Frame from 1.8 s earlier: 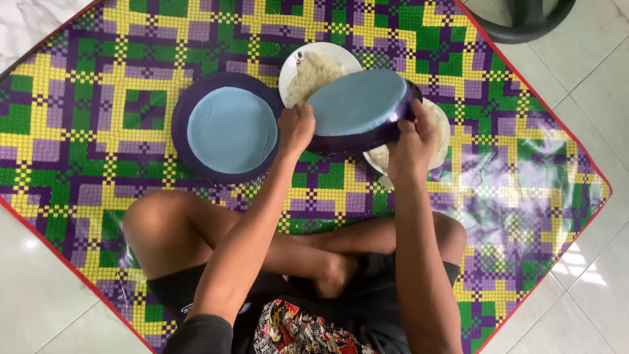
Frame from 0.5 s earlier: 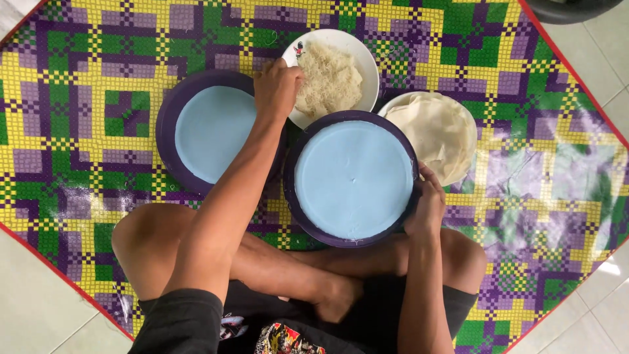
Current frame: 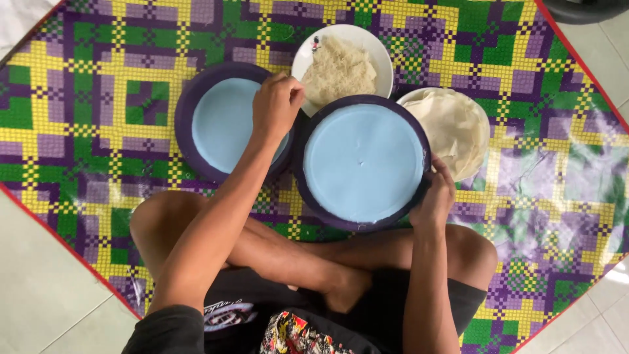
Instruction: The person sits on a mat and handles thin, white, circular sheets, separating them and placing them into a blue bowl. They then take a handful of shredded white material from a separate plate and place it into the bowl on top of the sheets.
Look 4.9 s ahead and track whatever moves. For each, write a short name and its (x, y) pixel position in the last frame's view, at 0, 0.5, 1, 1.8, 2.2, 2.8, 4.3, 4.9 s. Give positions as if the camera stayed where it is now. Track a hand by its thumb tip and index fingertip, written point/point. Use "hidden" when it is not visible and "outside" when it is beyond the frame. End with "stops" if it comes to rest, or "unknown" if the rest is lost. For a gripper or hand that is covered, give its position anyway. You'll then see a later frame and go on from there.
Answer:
purple plate with light blue centre: (363, 163) (362, 162) (365, 162) (369, 159) (365, 160) (348, 193) (339, 175) (339, 175)
left hand: (302, 95)/(298, 97) (318, 79)/(316, 77) (294, 64)/(303, 68) (308, 60)/(314, 67) (275, 30)/(277, 17) (292, 146)/(284, 136) (299, 167)/(290, 145) (354, 188)/(345, 158)
right hand: (431, 174)/(432, 154) (429, 176)/(434, 157) (428, 180)/(429, 156) (432, 177)/(434, 154) (429, 176)/(430, 154) (409, 186)/(408, 175) (346, 180)/(357, 155) (406, 177)/(413, 156)

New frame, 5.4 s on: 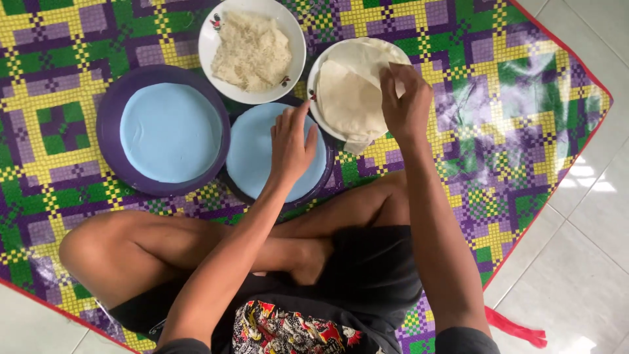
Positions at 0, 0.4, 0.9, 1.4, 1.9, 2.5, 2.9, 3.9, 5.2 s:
thin white round sheet: (356, 92) (358, 87) (357, 91) (356, 86) (355, 87) (362, 81) (310, 115) (279, 143) hidden
thin white round sheet: hidden hidden hidden hidden hidden hidden hidden (368, 82) (282, 142)
left hand: (314, 126)/(309, 102) (313, 71)/(315, 68) (315, 100)/(303, 85) (310, 74)/(302, 58) (320, 73)/(313, 47) (321, 71)/(313, 47) (269, 110)/(252, 83) (330, 89)/(319, 66) (248, 133)/(245, 130)
right hand: (385, 69)/(384, 66) (382, 68)/(380, 66) (380, 100)/(391, 90) (391, 98)/(395, 88) (393, 88)/(389, 95) (410, 74)/(410, 79) (356, 115)/(363, 107) (395, 97)/(396, 96) (320, 133)/(322, 134)

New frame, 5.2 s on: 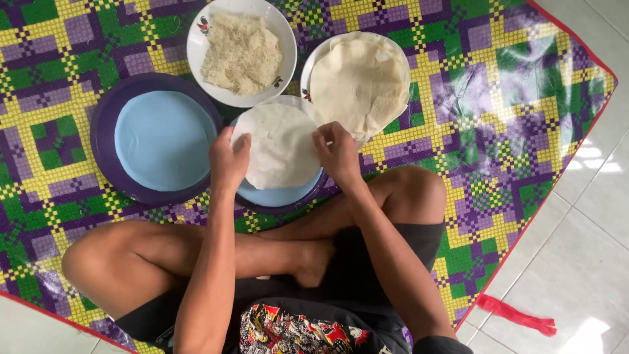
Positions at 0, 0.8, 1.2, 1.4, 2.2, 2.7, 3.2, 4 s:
thin white round sheet: hidden (358, 85) (385, 63) (378, 75) (346, 109) (343, 109) (339, 108) (334, 110)
left hand: (244, 136)/(241, 132) (354, 117)/(351, 120) (384, 50)/(380, 51) (376, 52)/(382, 27) (315, 118)/(306, 109) (303, 107)/(301, 105) (299, 109)/(300, 111) (299, 116)/(297, 115)
right hand: (316, 131)/(319, 132) (382, 130)/(378, 109) (392, 79)/(401, 63) (408, 61)/(405, 54) (389, 122)/(385, 114) (394, 87)/(409, 77) (393, 103)/(398, 80) (381, 92)/(382, 84)

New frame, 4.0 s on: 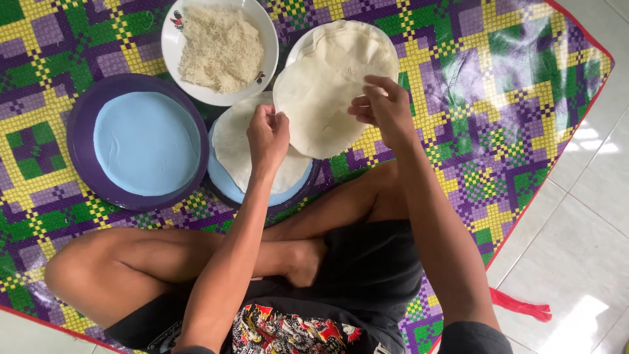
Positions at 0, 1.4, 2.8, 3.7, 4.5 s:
thin white round sheet: (318, 107) (312, 109) (257, 153) (231, 158) (255, 161)
thin white round sheet: hidden hidden (337, 108) (352, 127) (414, 113)
left hand: (282, 116)/(279, 114) (275, 114)/(270, 108) (228, 181)/(206, 177) (277, 127)/(297, 155) (390, 88)/(383, 55)
right hand: (366, 87)/(367, 77) (368, 117)/(370, 116) (387, 104)/(389, 84) (373, 97)/(374, 82) (468, 108)/(480, 98)

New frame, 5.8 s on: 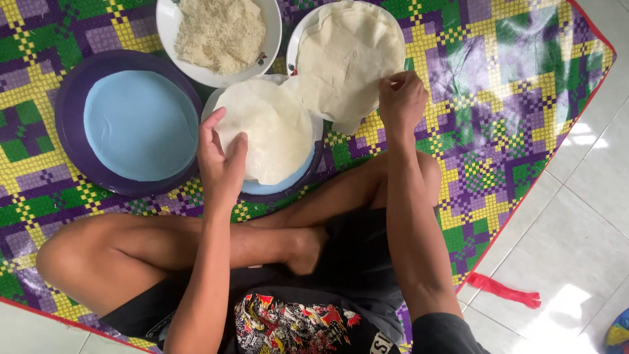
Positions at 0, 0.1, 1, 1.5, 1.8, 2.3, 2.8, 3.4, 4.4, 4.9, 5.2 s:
thin white round sheet: (264, 131) (263, 130) (221, 144) (141, 165) (152, 163) (116, 178) (37, 222) (163, 159) (253, 125) (250, 125) (99, 142)
thin white round sheet: (351, 63) (350, 62) (357, 64) (296, 89) (250, 123) (246, 134) stops
torn white sheet piece: hidden hidden hidden hidden hidden (292, 96) (158, 110) (337, 107) (331, 115) (337, 119) (302, 120)
left hand: (242, 137)/(224, 112) (243, 135)/(225, 107) (204, 134)/(174, 96) (108, 150)/(45, 112) (128, 151)/(76, 116) (85, 168)/(26, 141) outside (145, 140)/(160, 126) (208, 113)/(194, 103) (211, 123)/(207, 121) (64, 138)/(51, 140)
right hand: (387, 81)/(390, 82) (382, 81)/(384, 83) (405, 50)/(404, 53) (341, 58)/(350, 38) (308, 115)/(300, 114) (264, 103)/(262, 105) (173, 76)/(178, 76) (368, 93)/(369, 94) (363, 102)/(363, 104) (373, 99)/(372, 101) (318, 97)/(321, 104)

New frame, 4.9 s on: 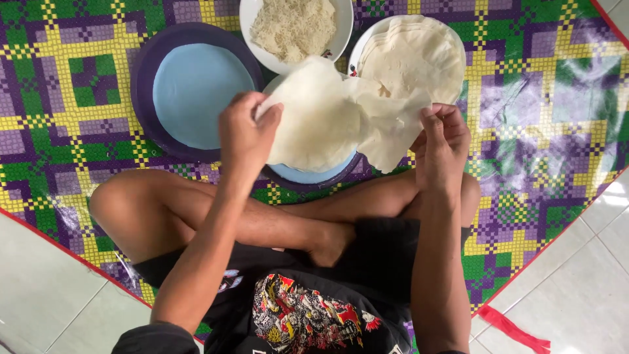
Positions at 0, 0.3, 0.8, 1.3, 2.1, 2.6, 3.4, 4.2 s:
thin white round sheet: (313, 114) (201, 98) (247, 123) (303, 113) (168, 93) (222, 119) (220, 123) (230, 132)
torn white sheet piece: (391, 126) (370, 117) (404, 90) hidden hidden hidden hidden hidden
thin white round sheet: hidden hidden hidden (413, 65) (356, 93) (321, 120) (321, 120) hidden
thin white round sheet: hidden hidden hidden hidden hidden (410, 64) (406, 64) (325, 127)
left hand: (278, 105)/(275, 104) (177, 89)/(165, 88) (235, 104)/(223, 71) (264, 107)/(255, 91) (149, 103)/(67, 44) (208, 116)/(162, 64) (205, 121)/(163, 67) (213, 133)/(173, 83)
right hand: (433, 112)/(430, 114) (394, 97)/(396, 104) (426, 101)/(419, 100) (460, 80)/(454, 80) (406, 65)/(413, 62) (445, 89)/(452, 79) (452, 47)/(445, 54) (447, 99)/(441, 96)

